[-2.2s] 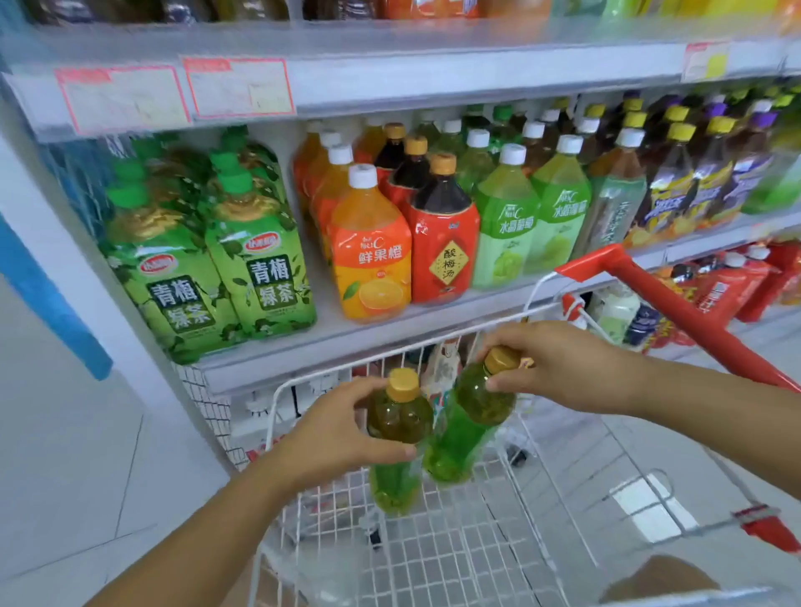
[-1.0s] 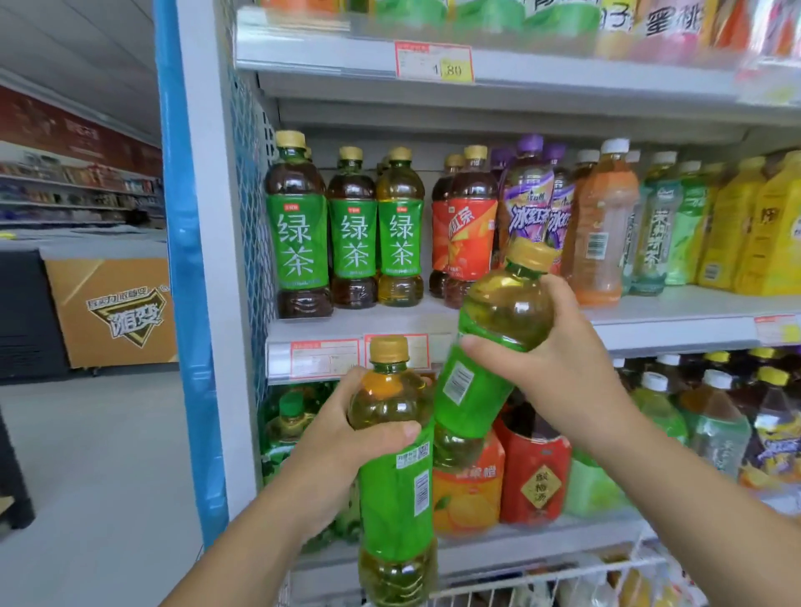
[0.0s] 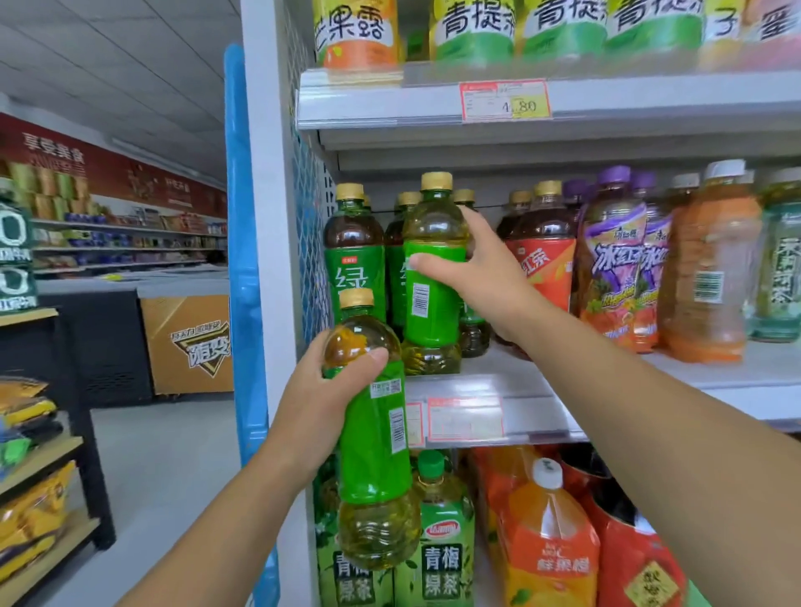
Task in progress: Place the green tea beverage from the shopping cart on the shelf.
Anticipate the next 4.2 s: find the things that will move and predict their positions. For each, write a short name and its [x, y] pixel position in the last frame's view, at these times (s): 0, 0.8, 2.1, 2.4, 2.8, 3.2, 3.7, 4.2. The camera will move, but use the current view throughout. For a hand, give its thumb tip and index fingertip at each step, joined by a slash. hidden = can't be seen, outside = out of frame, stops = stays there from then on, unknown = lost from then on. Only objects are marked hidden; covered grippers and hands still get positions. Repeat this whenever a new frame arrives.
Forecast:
green tea bottle with yellow cap: [434, 275] [419, 275] stops
green tea bottle with yellow cap: [369, 432] [366, 432] [363, 433] [363, 428] [413, 395] [448, 431] [513, 269] [485, 272]
left hand: [385, 359]/[379, 337] [381, 362]/[376, 338] [379, 366]/[373, 340] [383, 360]/[377, 336] [466, 335]/[402, 314] [474, 348]/[469, 310] [373, 258]/[337, 214] [304, 345]/[257, 294]
right hand: [408, 261]/[431, 211] [397, 326]/[439, 287] [409, 317]/[433, 281] [408, 308]/[449, 262] [378, 496]/[432, 375] [461, 492]/[425, 422] [471, 328]/[503, 270] [467, 308]/[485, 277]

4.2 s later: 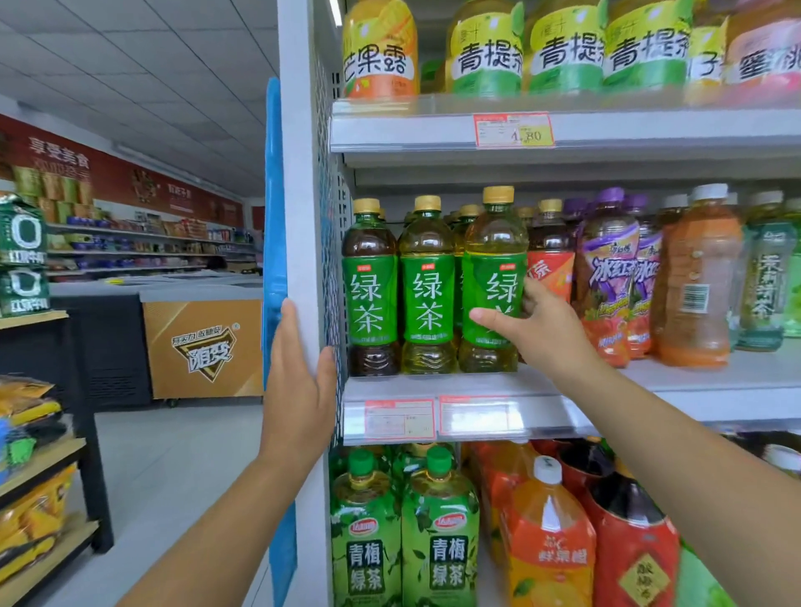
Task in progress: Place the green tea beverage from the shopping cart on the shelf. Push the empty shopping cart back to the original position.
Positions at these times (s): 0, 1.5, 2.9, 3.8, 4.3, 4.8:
left hand: [327, 345]/[286, 298] [331, 368]/[283, 325] outside unknown
right hand: [476, 314]/[493, 286] [468, 321]/[506, 289] outside unknown

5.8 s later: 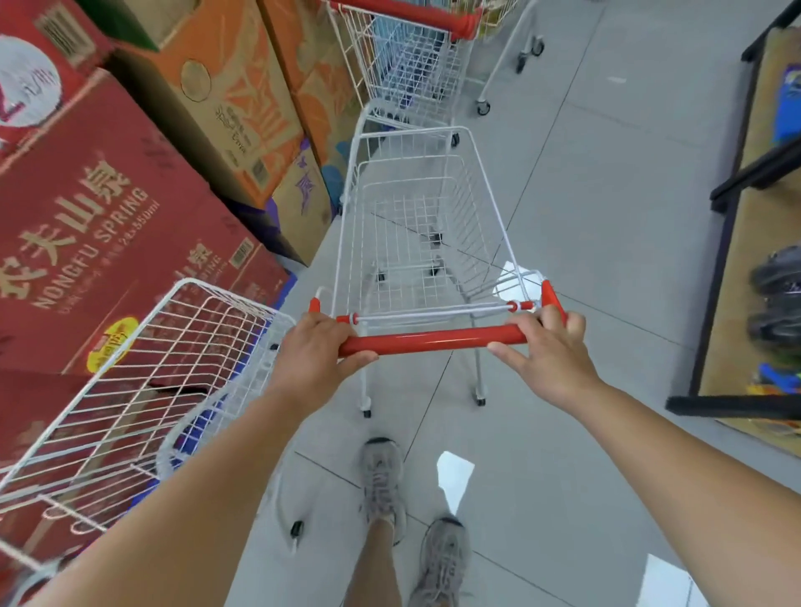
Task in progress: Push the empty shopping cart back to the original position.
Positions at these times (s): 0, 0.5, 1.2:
white wire shopping cart with red handle: [419, 240] [375, 162] [331, 152]
left hand: [373, 350]/[350, 351] [324, 254]/[312, 260] [275, 244]/[264, 249]
right hand: [490, 340]/[505, 317] [434, 252]/[452, 236] [384, 239]/[407, 227]

